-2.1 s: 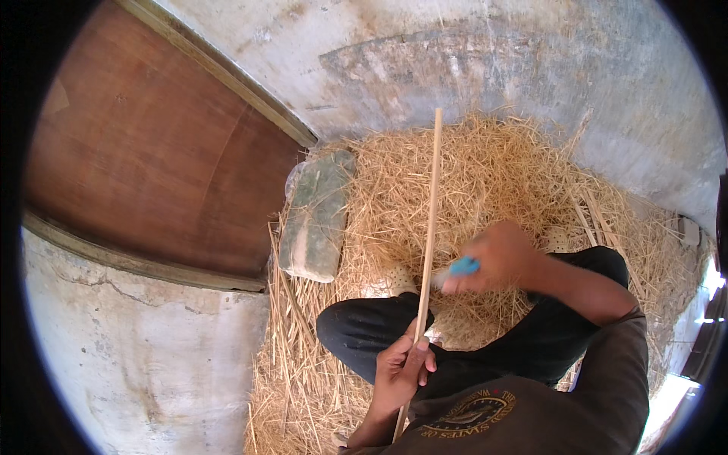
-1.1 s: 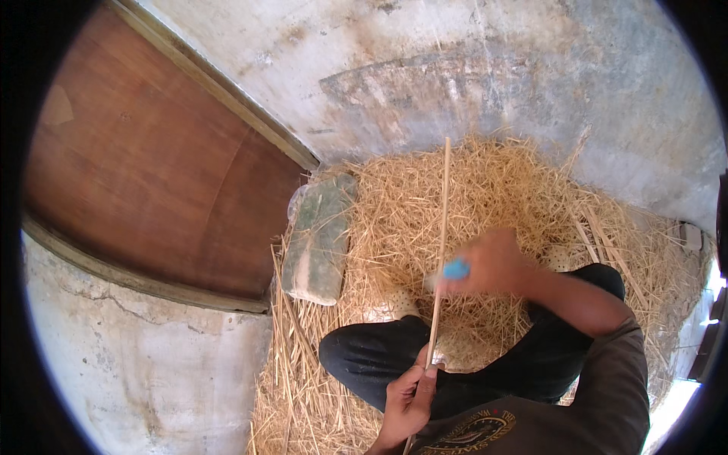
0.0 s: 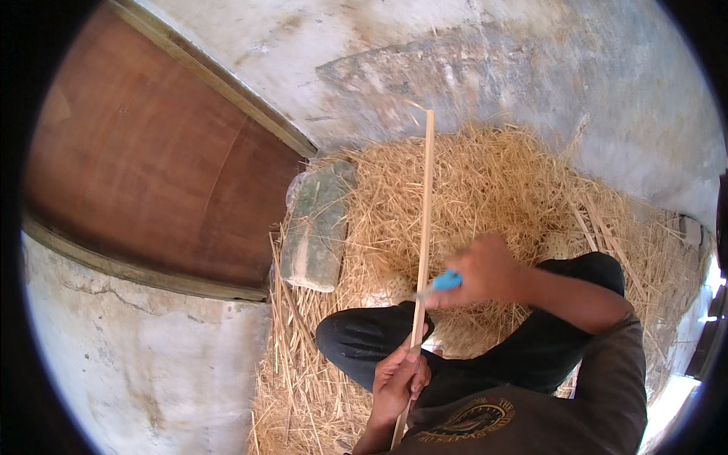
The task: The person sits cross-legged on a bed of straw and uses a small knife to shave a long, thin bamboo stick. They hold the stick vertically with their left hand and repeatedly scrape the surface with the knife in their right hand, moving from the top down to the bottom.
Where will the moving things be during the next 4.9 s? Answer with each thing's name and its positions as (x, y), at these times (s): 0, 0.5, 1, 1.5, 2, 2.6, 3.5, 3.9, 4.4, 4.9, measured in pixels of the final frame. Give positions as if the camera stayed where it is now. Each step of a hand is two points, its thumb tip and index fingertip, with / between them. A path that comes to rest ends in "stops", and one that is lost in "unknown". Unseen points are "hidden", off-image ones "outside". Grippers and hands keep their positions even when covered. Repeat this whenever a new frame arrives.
long thin bamboo stick: (422, 282) (426, 278) (447, 290) (427, 299) (425, 281) (436, 288) (469, 299) (425, 293) (428, 285) (434, 289)
blue utility knife: (448, 281) (444, 280) (477, 190) (528, 131) (451, 265) (459, 231) (508, 145) (483, 214) (451, 279) (455, 256)
left hand: (411, 351)/(422, 326) (418, 347)/(426, 320) (433, 362)/(441, 337) (412, 373)/(423, 353) (418, 348)/(421, 323) (429, 359)/(429, 333) (442, 398)/(447, 372) (412, 354)/(425, 332) (420, 349)/(427, 323) (429, 354)/(427, 325)
right hand: (432, 309)/(469, 278) (429, 305)/(464, 272) (455, 205)/(494, 198) (504, 121)/(530, 152) (433, 292)/(474, 268) (438, 255)/(477, 243) (492, 136)/(521, 157) (456, 223)/(494, 224) (437, 304)/(476, 275) (436, 277)/(474, 260)

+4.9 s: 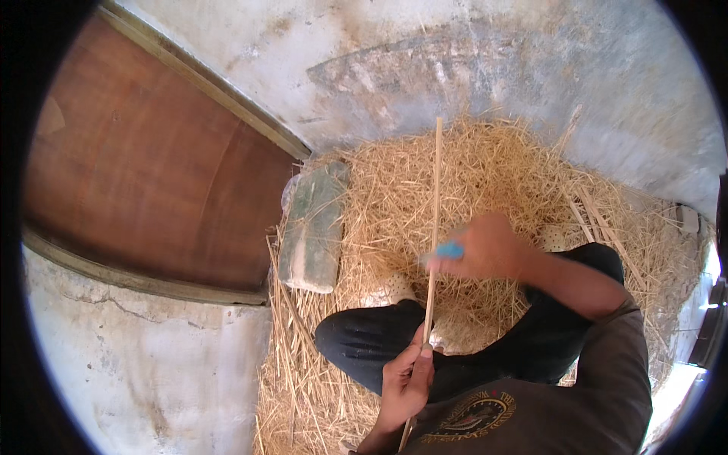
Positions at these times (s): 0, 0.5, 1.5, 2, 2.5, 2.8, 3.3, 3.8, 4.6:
long thin bamboo stick: (431, 286) (433, 288) (421, 291) (427, 292) (443, 294) (412, 287) (426, 287) (423, 291) (431, 289)
blue utility knife: (450, 251) (456, 231) (443, 256) (455, 221) (513, 124) (448, 270) (452, 220) (442, 261) (451, 235)
left hand: (428, 350)/(425, 322) (428, 354)/(425, 330) (421, 345)/(420, 352) (424, 352)/(425, 341) (428, 365)/(430, 348) (410, 343)/(412, 319) (423, 350)/(421, 325) (424, 349)/(420, 323) (432, 358)/(430, 332)
right hand: (432, 273)/(471, 255) (435, 251)/(473, 239) (427, 294)/(463, 266) (441, 234)/(474, 221) (488, 121)/(510, 146) (438, 267)/(470, 254) (431, 256)/(466, 243) (426, 283)/(460, 257) (437, 237)/(473, 229)

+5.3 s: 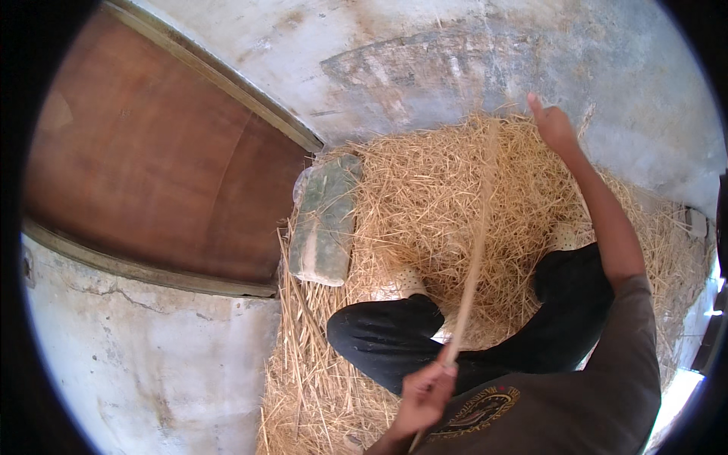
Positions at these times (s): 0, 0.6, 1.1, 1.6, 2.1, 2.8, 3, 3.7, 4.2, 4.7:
long thin bamboo stick: (470, 290) (436, 281) (440, 287) (442, 289) (436, 290) (432, 294) (435, 292) (452, 289) (438, 283) (450, 288)
blue utility knife: (459, 251) (454, 270) (457, 258) (462, 244) (458, 238) (457, 264) (468, 221) (520, 124) (465, 247) (476, 195)
left hand: (449, 367)/(453, 345) (435, 338)/(435, 313) (440, 353)/(441, 332) (441, 352)/(438, 327) (435, 347)/(434, 333) (431, 344)/(429, 325) (433, 344)/(430, 323) (439, 368)/(441, 348) (436, 351)/(435, 326) (443, 359)/(442, 331)
right hand: (518, 104)/(538, 137) (441, 276)/(477, 260) (443, 272)/(478, 254) (442, 295)/(476, 268) (438, 289)/(475, 259) (440, 287)/(477, 263) (448, 249)/(483, 235) (493, 124)/(522, 148) (445, 272)/(482, 251) (454, 224)/(488, 219)

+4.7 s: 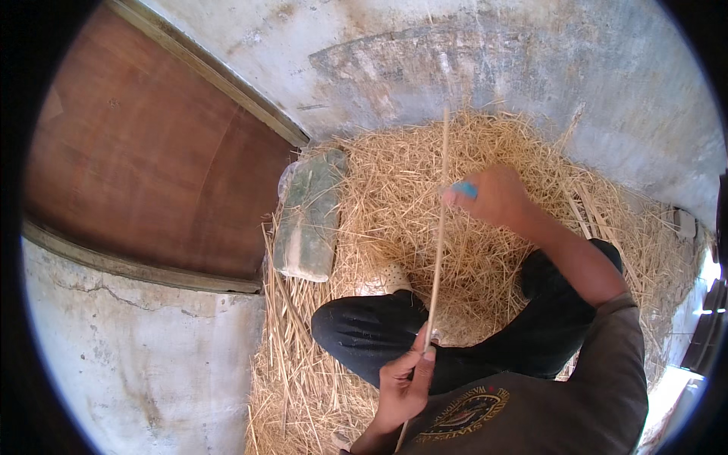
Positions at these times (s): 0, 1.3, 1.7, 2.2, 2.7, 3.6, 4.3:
long thin bamboo stick: (437, 282) (458, 288) (418, 280) (428, 283) (425, 284) (423, 285) (435, 284)
blue utility knife: (464, 189) (508, 118) (442, 276) (451, 229) (444, 261) (445, 261) (460, 214)
left hand: (430, 354)/(429, 326) (436, 370)/(437, 345) (410, 343)/(418, 319) (422, 345)/(424, 319) (425, 346)/(423, 320) (423, 352)/(419, 326) (429, 361)/(424, 333)
right hand: (441, 218)/(476, 213) (482, 115)/(514, 143) (429, 286)/(469, 264) (430, 251)/(471, 238) (428, 278)/(466, 258) (429, 272)/(464, 249) (442, 213)/(480, 206)

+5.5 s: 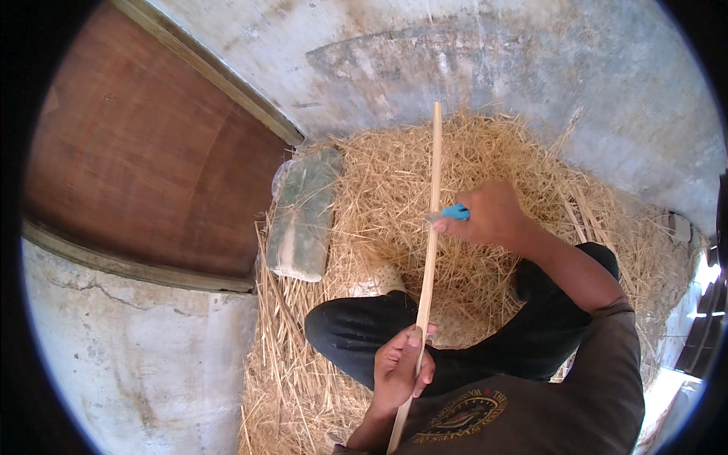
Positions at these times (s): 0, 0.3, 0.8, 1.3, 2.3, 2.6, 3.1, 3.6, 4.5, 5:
long thin bamboo stick: (429, 279) (423, 265) (442, 269) (519, 281) (420, 278) (424, 280) (424, 280) (436, 286) (421, 279) (425, 280)
blue utility knife: (455, 213) (451, 225) (471, 179) (530, 109) (468, 216) (451, 237) (449, 238) (465, 189) (445, 274) (452, 219)
left hand: (411, 337)/(432, 327) (411, 339)/(430, 328) (425, 349)/(439, 340) (448, 384)/(457, 373) (424, 309)/(437, 305) (427, 312)/(438, 311) (430, 316)/(438, 317) (438, 335)/(444, 336) (425, 327)/(432, 308) (434, 332)/(437, 307)
right hand: (431, 256)/(470, 234) (433, 254)/(468, 234) (450, 193)/(487, 190) (507, 97)/(528, 130) (449, 237)/(483, 223) (432, 274)/(464, 248) (434, 260)/(469, 230) (448, 211)/(482, 192) (431, 290)/(469, 263) (436, 230)/(472, 211)

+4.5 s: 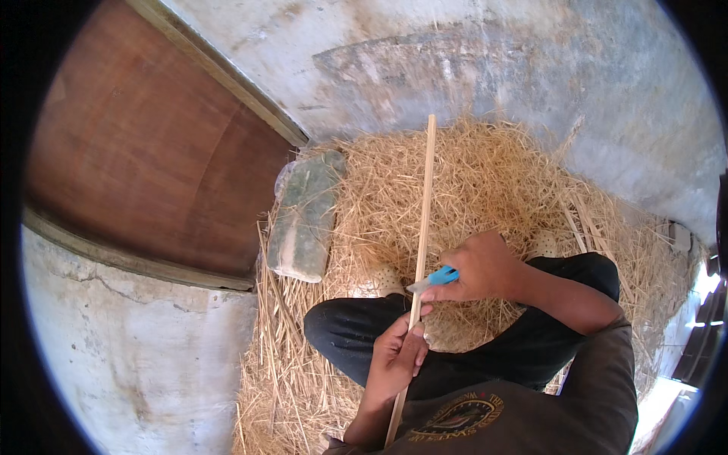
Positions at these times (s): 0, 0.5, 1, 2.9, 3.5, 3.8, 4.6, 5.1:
long thin bamboo stick: (420, 281) (424, 282) (484, 305) (438, 282) (433, 290) (462, 302) (455, 309) (457, 314)
blue utility knife: (444, 276) (452, 222) (529, 123) (468, 213) (453, 253) (505, 142) (507, 170) (505, 172)
left hand: (422, 328)/(430, 310) (431, 333)/(435, 309) (449, 377)/(457, 351) (429, 327)/(441, 309) (429, 336)/(440, 321) (449, 363)/(461, 345) (440, 353)/(451, 335) (437, 350)/(459, 344)
right hand: (429, 291)/(468, 266) (437, 233)/(472, 216) (507, 109)/(525, 143) (443, 239)/(481, 233) (435, 263)/(466, 249) (485, 138)/(509, 164) (486, 155)/(489, 169) (482, 162)/(486, 171)

